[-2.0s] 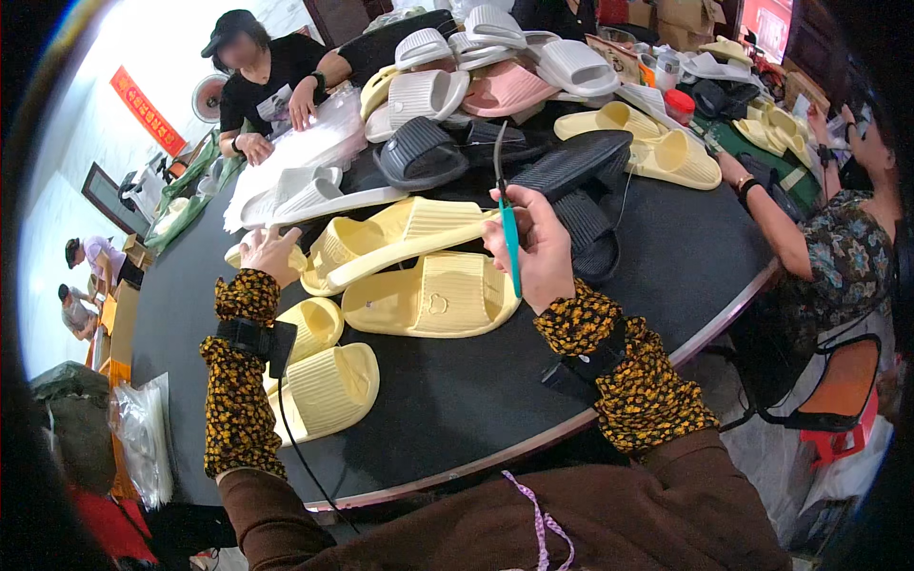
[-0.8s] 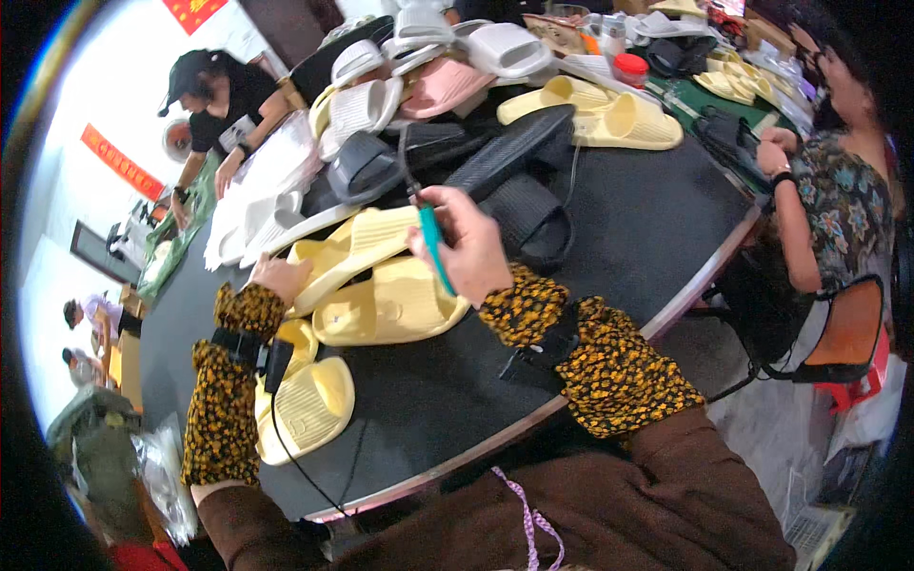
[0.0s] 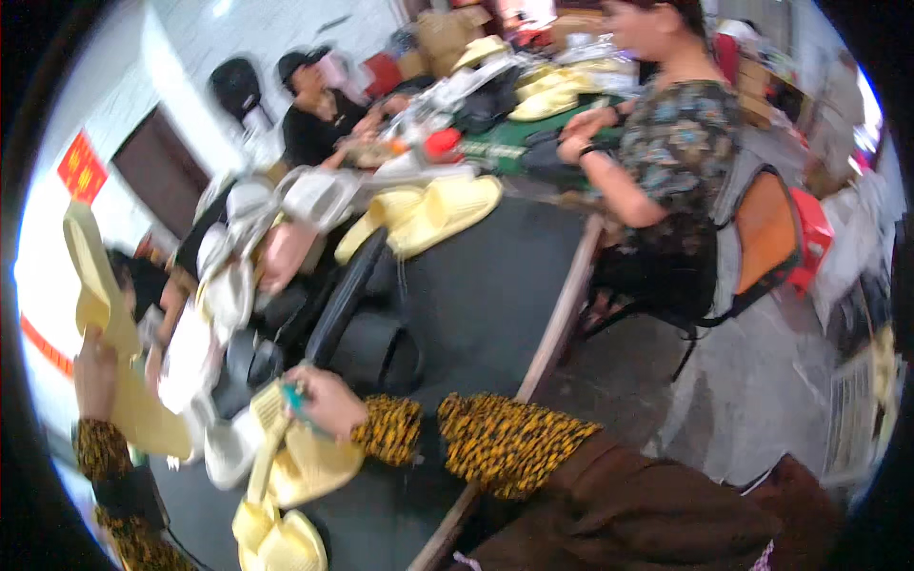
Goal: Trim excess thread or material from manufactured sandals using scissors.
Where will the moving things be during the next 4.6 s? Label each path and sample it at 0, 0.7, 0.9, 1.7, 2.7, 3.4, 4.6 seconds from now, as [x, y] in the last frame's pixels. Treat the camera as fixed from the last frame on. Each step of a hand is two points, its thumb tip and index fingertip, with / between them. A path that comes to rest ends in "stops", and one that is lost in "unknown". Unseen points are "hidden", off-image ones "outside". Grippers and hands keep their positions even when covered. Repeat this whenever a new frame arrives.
teal-handled scissors: [293, 395] [285, 418] [284, 424] [290, 401] [286, 402] [276, 428] [289, 388]
tied pair of yellow sandals: [114, 343] [370, 226] [336, 251] [317, 276] stops
tied pair of white sandals: [226, 443] hidden hidden [213, 439] [143, 396] [176, 197] [234, 306]
left hand: [103, 352]/[97, 328] [339, 279]/[343, 237] [291, 306]/[288, 265] [205, 455]/[185, 445] [130, 389]/[133, 392] [149, 213]/[159, 228] [202, 529]/[203, 523]
right hand: [285, 397]/[283, 376] [287, 421]/[280, 403] [274, 434]/[273, 425] [283, 417]/[288, 403] [279, 417]/[283, 401] [270, 440]/[269, 419] [280, 403]/[283, 391]

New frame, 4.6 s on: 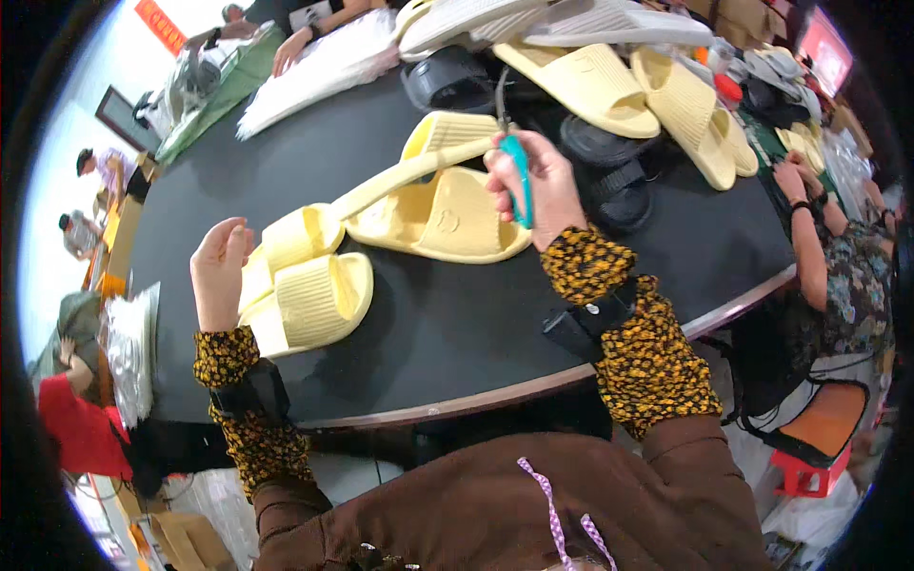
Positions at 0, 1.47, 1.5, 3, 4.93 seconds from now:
teal-handled scissors: [511, 150] [561, 100] [563, 99] [462, 245] [515, 181]
yellow ribbed sandal: [421, 161] [440, 151] [439, 152] [449, 186] [444, 189]
yellow ribbed sandal: [440, 218] [440, 218] [440, 218] [418, 256] [437, 262]
thin clear plastic tie: hidden hidden hidden [392, 198] [344, 250]
left hand: [241, 230]/[246, 222] [416, 206]/[407, 175] [421, 209]/[412, 180] [372, 207]/[372, 183] [288, 211]/[288, 187]
right hand: [492, 155]/[494, 146] [538, 103]/[526, 91] [543, 99]/[528, 85] [455, 262]/[444, 261] [504, 186]/[490, 188]

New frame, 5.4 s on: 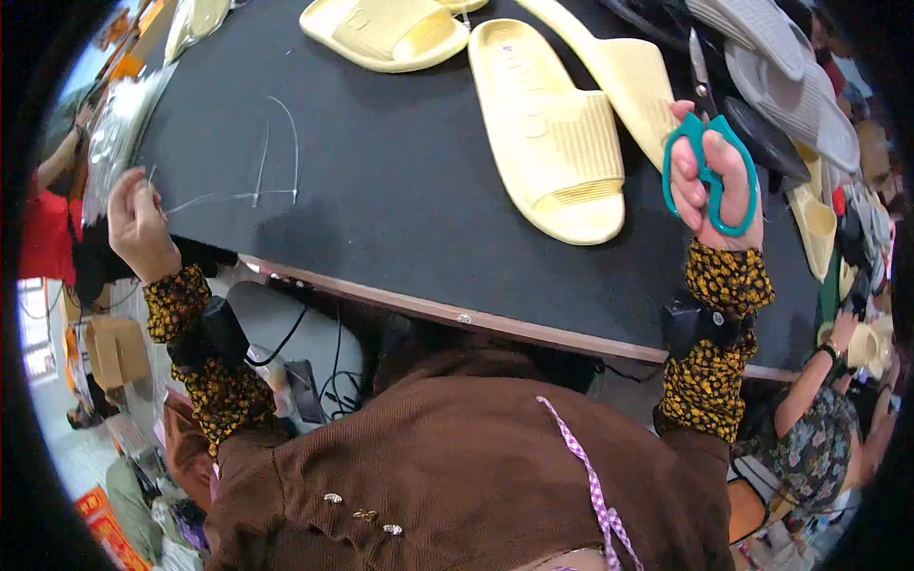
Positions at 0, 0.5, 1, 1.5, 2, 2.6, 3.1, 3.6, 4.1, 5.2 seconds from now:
teal-handled scissors: [707, 140] [711, 143] [713, 125] [677, 129] [700, 128] [718, 136] [717, 136] [711, 133] [703, 126] [647, 147]
yellow ribbed sandal: [617, 83] [617, 83] [617, 83] [605, 93] [596, 51] [616, 47] [616, 51] [612, 50] [596, 70] outside
yellow ribbed sandal: [547, 136] [547, 136] [547, 136] [547, 136] [547, 136] [547, 136] [553, 146] [586, 160] [598, 209] [552, 46]
left hand: [144, 187]/[141, 172] [237, 288]/[237, 289] [203, 160]/[200, 135] [578, 94]/[582, 47] [588, 102]/[595, 76] [568, 85]/[585, 77] [565, 128]/[559, 117] [597, 126]/[589, 69] [608, 184]/[627, 138] [525, 18]/outside
right hand: [712, 126]/[672, 110] [709, 132]/[673, 115] [704, 123]/[689, 107] [665, 134]/[673, 119] [689, 125]/[683, 110] [713, 126]/[702, 114] [713, 125]/[703, 113] [702, 124]/[694, 110] [690, 128]/[688, 103] [629, 171]/[654, 128]

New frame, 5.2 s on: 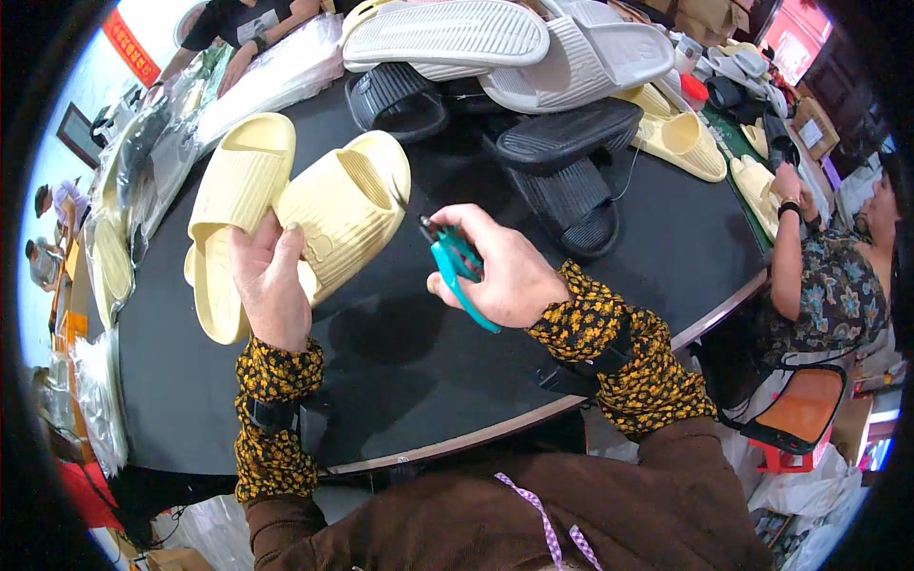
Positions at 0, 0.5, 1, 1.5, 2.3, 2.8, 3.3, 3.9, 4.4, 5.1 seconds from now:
teal-handled scissors: [443, 250] [438, 251] [444, 249] [448, 238] [451, 239] [449, 238] [452, 238] [440, 243] [444, 234] [444, 224]
yellow ribbed sandal: [236, 217] [246, 209] [252, 206] [251, 206] [253, 199] [260, 192] [283, 188] [320, 173] [325, 168] [333, 169]
yellow ribbed sandal: [331, 221] [350, 216] [363, 220] [365, 219] [369, 218] [369, 224] [382, 238] [397, 250] stops
left hand: [293, 225]/[262, 193] [308, 230]/[271, 194] [320, 236]/[279, 198] [321, 241]/[278, 200] [325, 242]/[289, 203] [330, 244]/[295, 202] [330, 241]/[308, 202] [316, 237]/[325, 206] [325, 241]/[332, 208] [340, 250]/[349, 214]
right hand: [437, 284]/[443, 225] [440, 278]/[448, 233] [444, 267]/[448, 231] [453, 254]/[454, 224] [453, 260]/[458, 222] [451, 257]/[458, 221] [451, 257]/[457, 218] [446, 264]/[446, 218] [443, 260]/[445, 212] [442, 255]/[446, 195]

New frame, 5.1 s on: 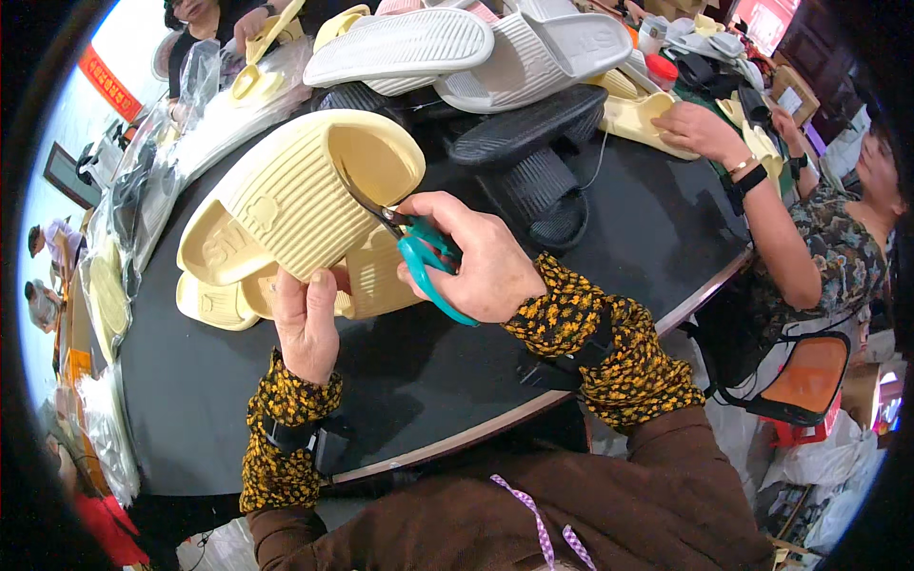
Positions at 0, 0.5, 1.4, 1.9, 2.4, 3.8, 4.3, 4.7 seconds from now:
teal-handled scissors: [407, 238] [408, 233] [412, 229] [459, 185] [461, 171] [474, 171] [458, 187] [478, 146]
yellow ribbed sandal: [300, 196] [306, 188] [307, 184] [284, 189] [308, 202] [335, 282] [354, 287] [418, 239]
yellow ribbed sandal: [364, 274] [364, 274] [364, 274] [364, 274] [364, 274] [302, 343] [302, 352] [345, 321]
left hand: [315, 272]/[319, 237] [315, 277]/[318, 240] [315, 272]/[317, 237] [319, 274]/[326, 238] [373, 301]/[355, 241] [318, 398]/[276, 329] [324, 384]/[285, 314] [313, 358]/[276, 289]
right hand: [408, 269]/[407, 210] [408, 263]/[406, 206] [411, 255]/[411, 199] [426, 212]/[451, 154] [434, 191]/[455, 143] [463, 197]/[463, 165] [443, 208]/[447, 170] [454, 160]/[473, 122]

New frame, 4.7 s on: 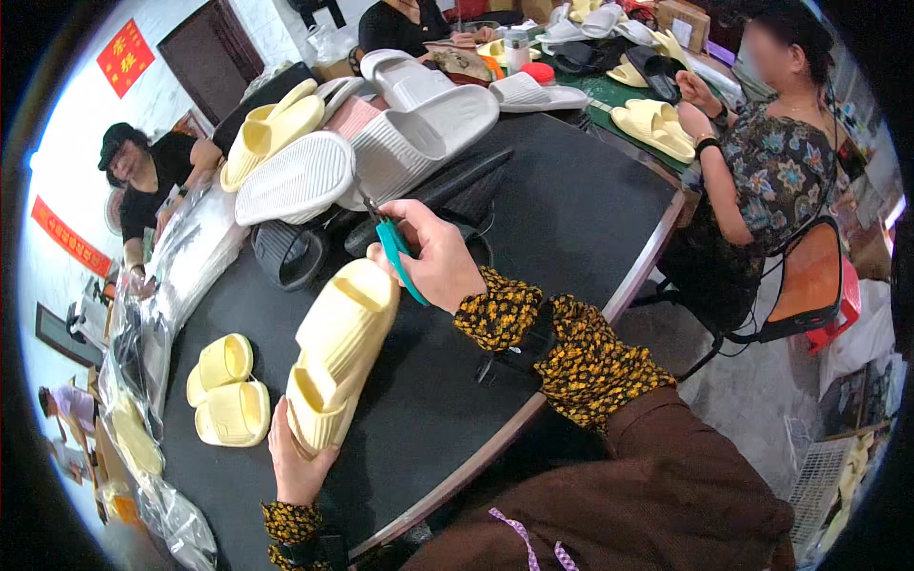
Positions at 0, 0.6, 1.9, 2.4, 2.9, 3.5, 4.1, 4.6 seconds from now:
teal-handled scissors: [387, 236] [362, 270] [267, 277] [265, 361] [306, 320] [325, 387] [323, 377] [322, 372]
yellow ribbed sandal: [347, 325] [414, 253] [432, 245] stops
yellow ribbed sandal: [323, 397] [366, 325] [467, 225] stops
small yellow sandal: [231, 414] [231, 414] [231, 414] [223, 421] [261, 429] [279, 417] stops
small yellow sandal: [219, 365] [219, 365] [219, 365] [219, 365] [259, 360] [276, 347] stops
left hand: [331, 448]/[282, 400] [360, 373]/[327, 321] [311, 323]/[291, 306] [284, 359]/[262, 348] [270, 383]/[268, 369] [234, 375]/[233, 366] [249, 379]/[246, 365] [239, 377]/[237, 367]
right hand: [372, 254]/[378, 218] [358, 294]/[354, 246] [246, 287]/[246, 269] [256, 380]/[250, 356] [300, 339]/[297, 326] [332, 406]/[324, 402] [323, 391]/[318, 393] [321, 385]/[322, 390]

